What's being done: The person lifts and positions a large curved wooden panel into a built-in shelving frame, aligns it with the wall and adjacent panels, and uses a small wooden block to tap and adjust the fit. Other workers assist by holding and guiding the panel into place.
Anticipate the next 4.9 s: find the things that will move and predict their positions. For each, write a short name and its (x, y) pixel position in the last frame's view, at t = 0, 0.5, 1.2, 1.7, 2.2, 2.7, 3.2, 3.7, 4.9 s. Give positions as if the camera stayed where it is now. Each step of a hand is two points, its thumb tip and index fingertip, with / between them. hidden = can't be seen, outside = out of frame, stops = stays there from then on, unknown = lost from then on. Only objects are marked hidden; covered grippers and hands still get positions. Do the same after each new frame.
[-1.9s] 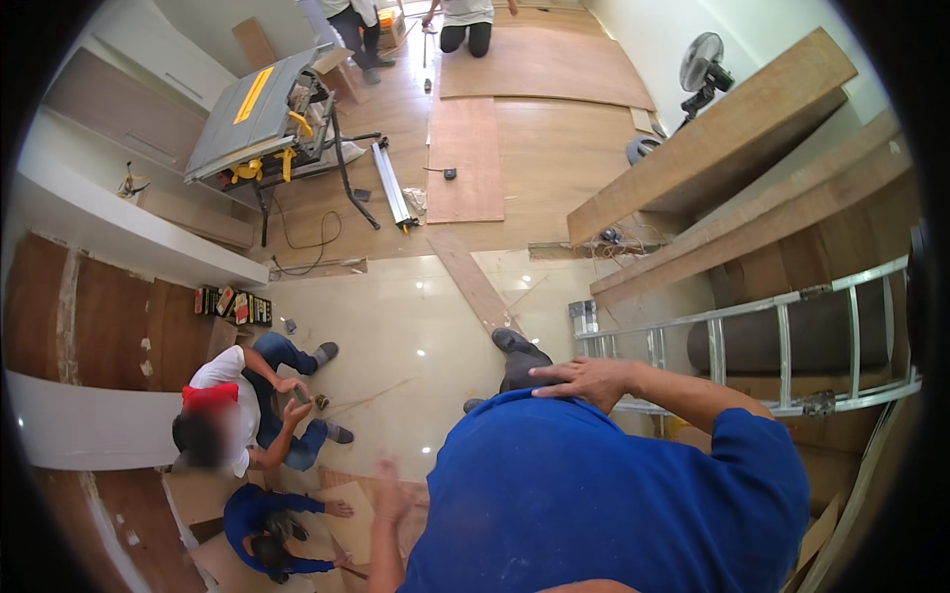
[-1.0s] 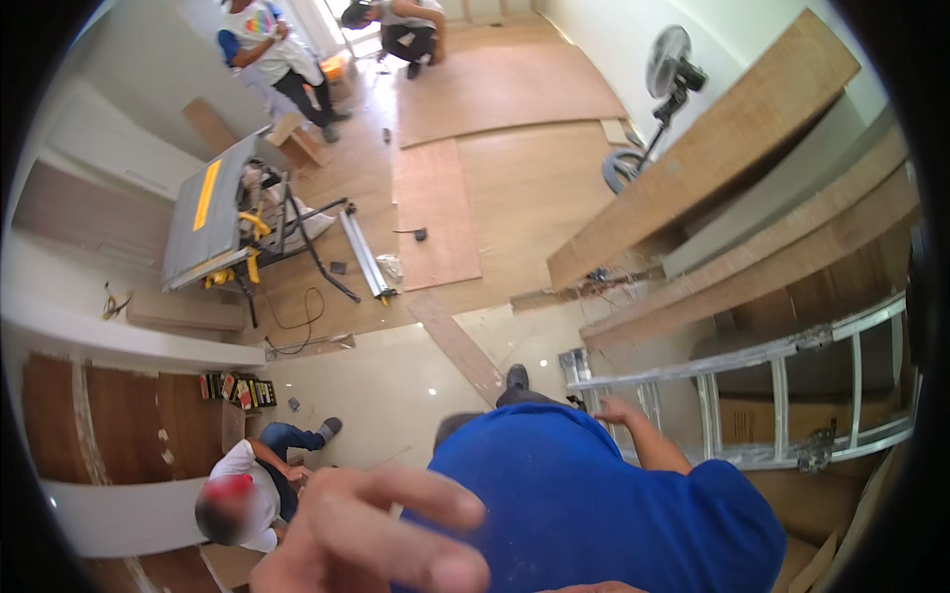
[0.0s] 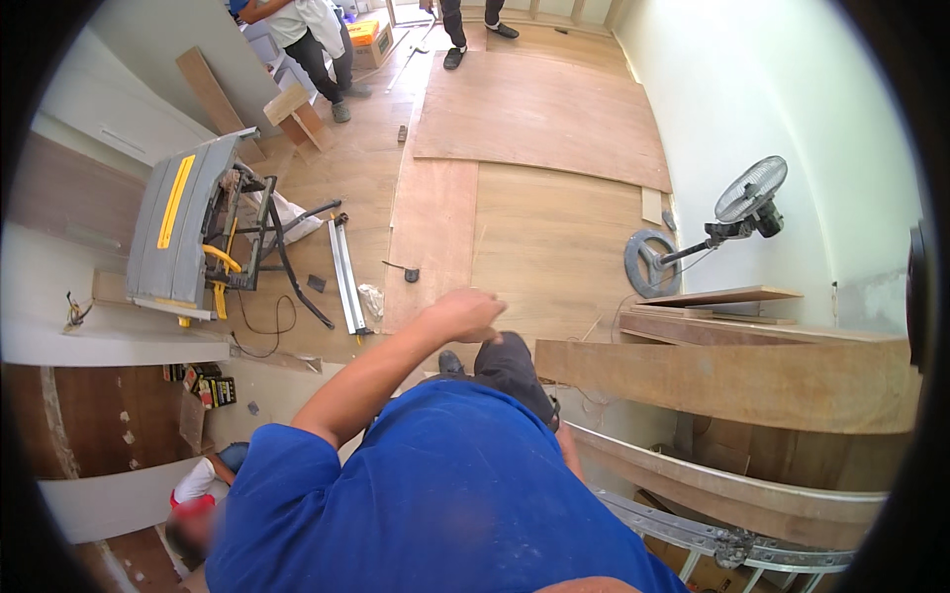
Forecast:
large plywood panel: (537, 113) (537, 113) (537, 113) (537, 113) (537, 113) (537, 113) (537, 113) (503, 104) (524, 13)
small wooden block plane: (402, 133) (402, 133) (402, 133) (402, 133) (402, 133) (402, 133) (404, 142) (412, 142) (403, 34)
left hand: (497, 342)/(499, 310) (354, 283)/(343, 291) (361, 202)/(360, 209) (374, 119)/(374, 127) (384, 144)/(375, 150) (414, 145)/(400, 143) (412, 149)/(396, 148) (412, 141)/(418, 149) (413, 31)/(417, 37)
right hand: (541, 425)/(544, 416) (557, 329)/(562, 333) (503, 168)/(513, 174) (466, 151)/(478, 164) (487, 141)/(489, 153) (511, 181)/(505, 194) (511, 183)/(504, 192) (514, 174)/(512, 182) (520, 48)/(523, 55)

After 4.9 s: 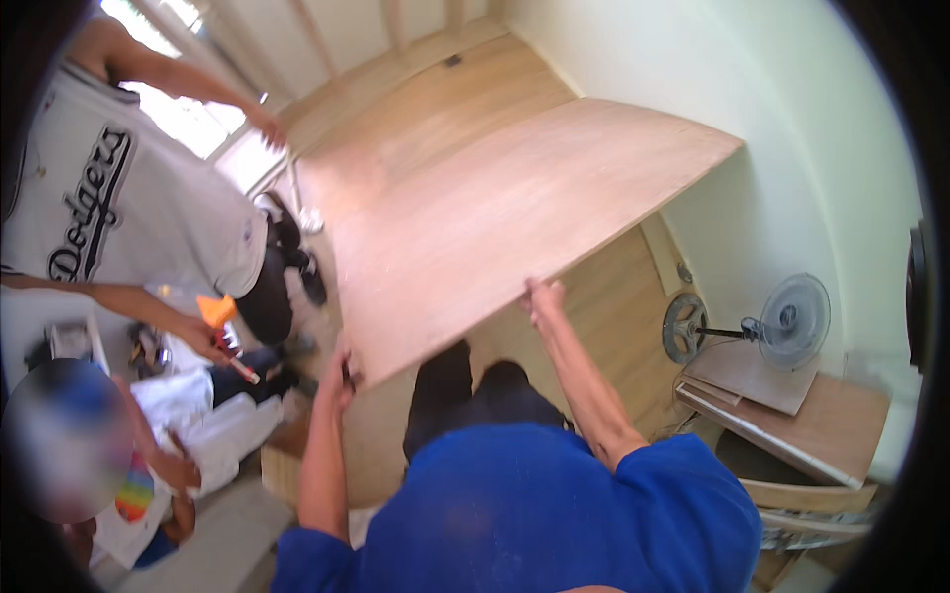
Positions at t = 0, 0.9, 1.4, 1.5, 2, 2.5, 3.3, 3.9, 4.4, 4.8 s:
large plywood panel: (512, 215) (470, 196) (492, 193) (489, 185) (497, 181) (453, 217) (389, 144) (432, 177) (443, 203) (449, 199)
small wooden block plane: (349, 374) (268, 317) (249, 329) (242, 326) (240, 296) (206, 318) (308, 381) (274, 331) (242, 326) (245, 334)
left hand: (346, 343)/(357, 340) (247, 318)/(257, 306) (231, 324)/(232, 312) (223, 329)/(231, 307) (218, 299)/(243, 278) (190, 326)/(205, 311) (296, 379)/(306, 374) (262, 330)/(281, 317) (236, 327)/(250, 312) (236, 330)/(244, 326)
right hand: (528, 274)/(535, 280) (501, 168)/(519, 176) (493, 170)/(512, 184) (483, 164)/(499, 179) (515, 135)/(513, 154) (479, 123)/(486, 160) (267, 177)/(264, 160) (280, 196)/(274, 187) (284, 221)/(267, 217) (279, 213)/(257, 216)

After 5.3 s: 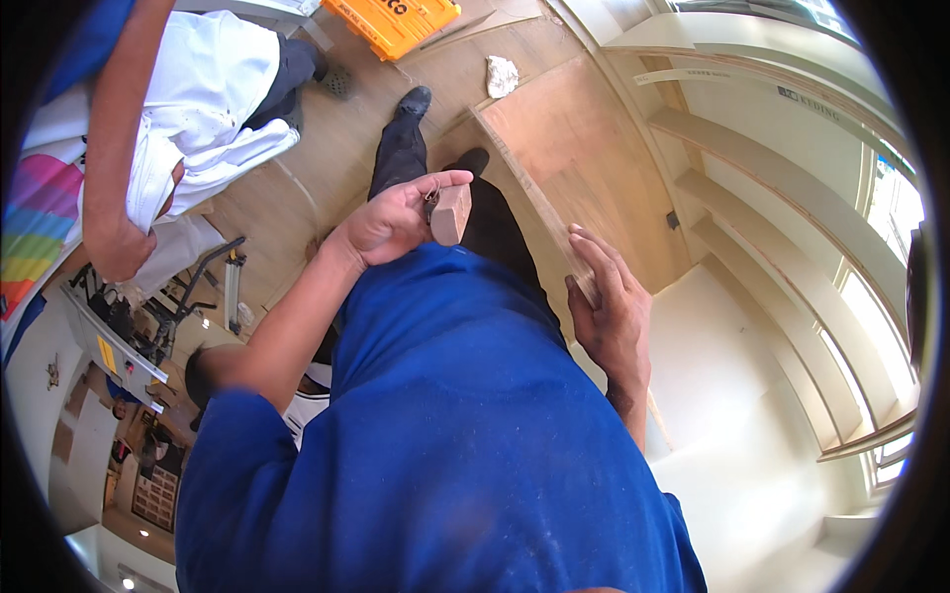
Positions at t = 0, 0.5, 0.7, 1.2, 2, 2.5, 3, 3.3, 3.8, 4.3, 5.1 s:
large plywood panel: (549, 245) (549, 220) (565, 232) (621, 289) (624, 247) (602, 264) (573, 280) (568, 286) (567, 278) (554, 247) (621, 383)
small wooden block plane: (450, 211) (460, 204) (446, 199) (521, 260) (508, 172) (516, 214) (481, 174) (492, 228) (488, 198) (481, 155) (386, 125)
left hand: (429, 220)/(467, 179) (465, 197)/(474, 196) (462, 200)/(447, 170) (548, 253)/(515, 220) (526, 153)/(516, 167) (535, 208)/(508, 187) (496, 158)/(490, 170) (505, 218)/(494, 206) (500, 185)/(489, 185) (494, 143)/(488, 156) (397, 109)/(395, 122)
right hand: (577, 287)/(575, 240) (602, 264)/(609, 219) (600, 281)/(598, 222) (546, 308)/(557, 245) (581, 302)/(584, 232) (554, 330)/(562, 265) (539, 355)/(545, 293) (537, 354)/(546, 295) (539, 358)/(545, 297) (544, 354)/(553, 302) (496, 313)/(514, 298)

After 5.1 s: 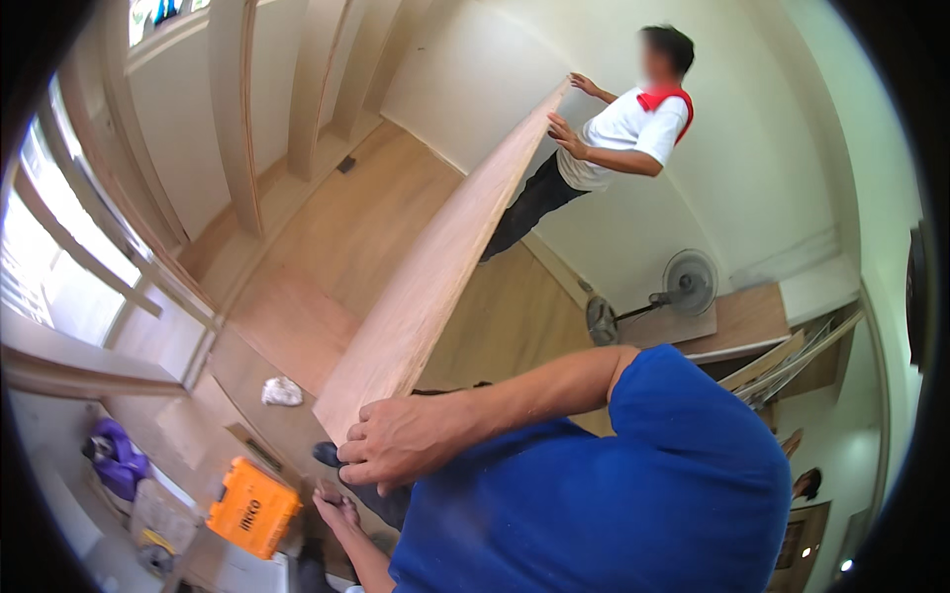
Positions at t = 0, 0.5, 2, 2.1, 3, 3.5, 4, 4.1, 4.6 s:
large plywood panel: (438, 267) (465, 226) (468, 249) (461, 259) (465, 278) (468, 276) (467, 269) (474, 272) (488, 221)
small wooden block plane: (330, 494) (272, 497) (348, 540) (350, 536) (333, 531) (348, 533) (307, 512) (282, 502) (224, 419)
left hand: (313, 490)/(325, 486) (261, 486)/(270, 488) (334, 535)/(341, 531) (337, 535)/(344, 532) (323, 524)/(332, 527) (341, 521)/(344, 522) (294, 510)/(304, 507) (262, 509)/(271, 496) (247, 406)/(218, 399)
right hand: (381, 482)/(362, 471) (312, 474)/(312, 461) (289, 457)/(280, 451) (287, 460)/(281, 451) (293, 451)/(293, 440) (300, 463)/(291, 442) (296, 477)/(280, 447) (300, 476)/(286, 440) (365, 336)/(341, 291)

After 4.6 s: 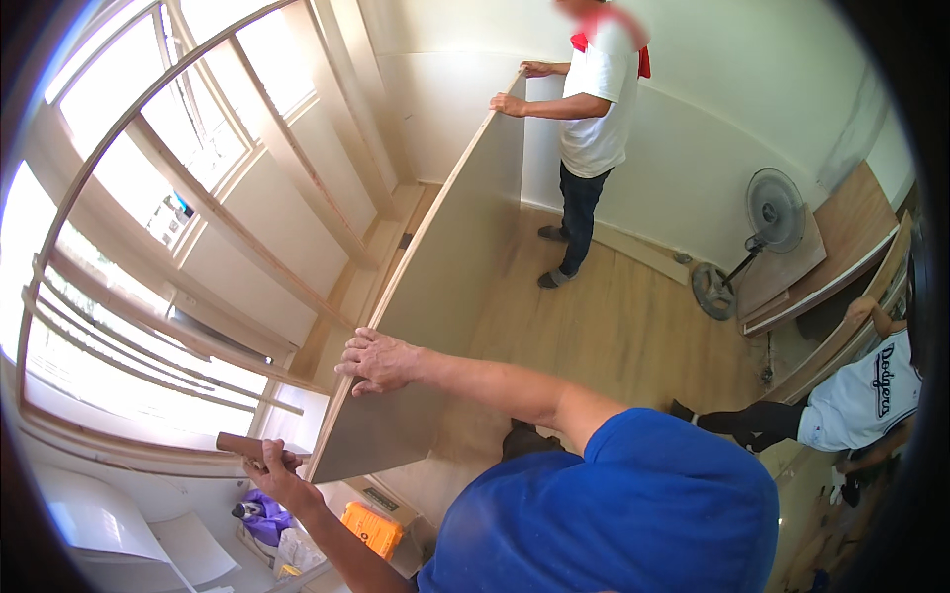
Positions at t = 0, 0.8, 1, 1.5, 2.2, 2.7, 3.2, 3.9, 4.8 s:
large plywood panel: (445, 274) (460, 248) (448, 256) (449, 226) (455, 224) (455, 238) (412, 326) (393, 419) (373, 454)
small wooden block plane: (255, 449) (296, 403) (305, 408) (316, 410) (317, 415) (312, 411) (284, 412) (481, 543) (466, 514)
left hand: (262, 442)/(257, 441) (312, 400)/(281, 410) (323, 406)/(290, 414) (333, 404)/(296, 415) (335, 411)/(299, 418) (328, 406)/(294, 412) (270, 401)/(284, 403) (481, 538)/(492, 536) (454, 515)/(466, 508)
right hand: (358, 397)/(340, 370) (382, 308)/(358, 270) (463, 93)/(492, 76) (376, 268)/(377, 259) (381, 275)/(391, 272) (381, 272)/(390, 272) (377, 258)/(383, 256) (330, 449)/(303, 456) (323, 452)/(312, 459)

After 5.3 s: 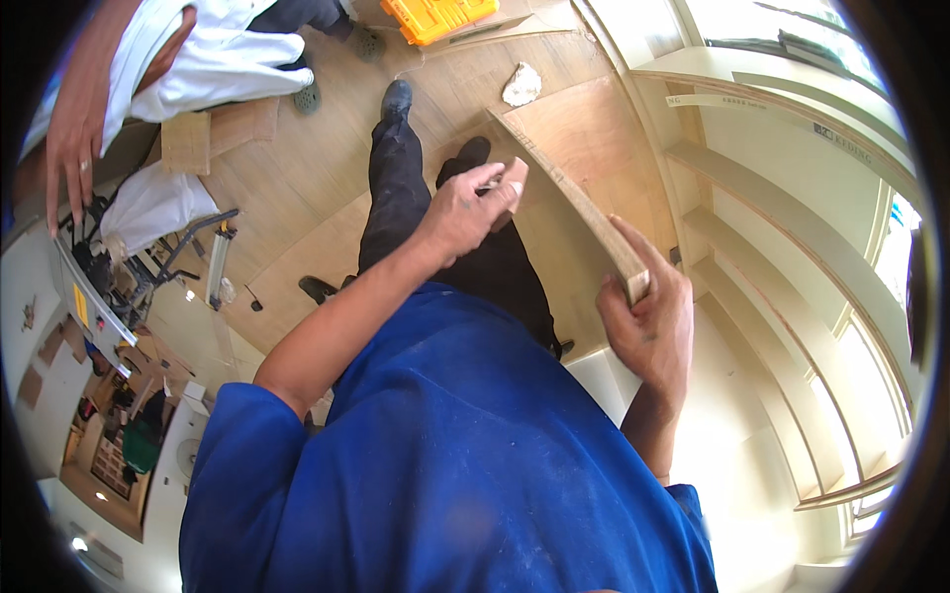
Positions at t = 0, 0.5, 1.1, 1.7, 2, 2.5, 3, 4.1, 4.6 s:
large plywood panel: (579, 252) (635, 261) (646, 297) (619, 237) (590, 211) (566, 195) (544, 175) (539, 165) (570, 204)
small wooden block plane: (505, 191) (509, 220) (533, 217) (506, 156) (502, 153) (502, 132) (492, 120) (458, 128) (432, 168)
left hand: (517, 186)/(495, 172) (532, 187)/(512, 197) (565, 213)/(527, 187) (526, 141)/(510, 135) (511, 144)/(502, 134) (512, 125)/(507, 135) (505, 119)/(500, 126) (460, 121)/(461, 130) (450, 161)/(430, 174)
right hand: (614, 284)/(619, 224) (580, 309)/(602, 231) (561, 315)/(592, 253) (565, 331)/(589, 249) (589, 335)/(595, 255) (587, 322)/(598, 289) (594, 293)/(609, 256) (613, 266)/(636, 229) (634, 274)/(657, 234)

